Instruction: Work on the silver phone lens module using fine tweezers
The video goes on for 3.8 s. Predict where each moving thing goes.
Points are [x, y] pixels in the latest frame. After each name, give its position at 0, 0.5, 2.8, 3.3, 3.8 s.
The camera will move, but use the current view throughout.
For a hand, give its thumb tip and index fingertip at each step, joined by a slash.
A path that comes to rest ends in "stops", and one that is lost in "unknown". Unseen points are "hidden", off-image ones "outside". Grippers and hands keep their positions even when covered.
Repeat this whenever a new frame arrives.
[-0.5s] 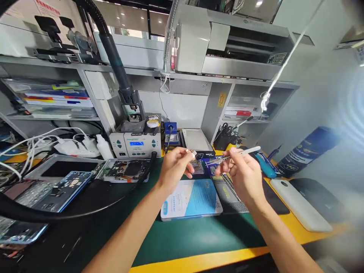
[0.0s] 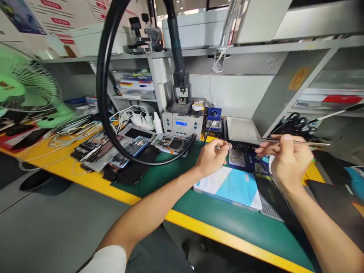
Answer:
small silver phone lens module: [226, 144] [211, 148] hidden hidden [212, 152]
fine metal tweezers: [291, 142] [271, 146] [277, 165] [273, 163] [274, 161]
left hand: [229, 144]/[228, 145] [215, 149]/[213, 148] unknown
right hand: [278, 130]/[265, 134] [257, 141]/[257, 139] [244, 150]/[243, 146] stops

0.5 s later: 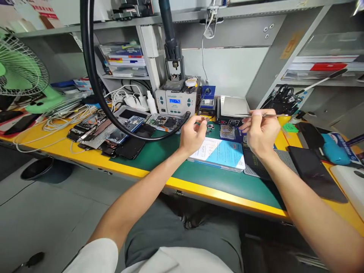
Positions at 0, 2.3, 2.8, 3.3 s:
fine metal tweezers: [260, 115] [264, 132] [261, 131] [262, 129]
right hand: [248, 111]/[248, 111] [235, 120]/[234, 118] stops

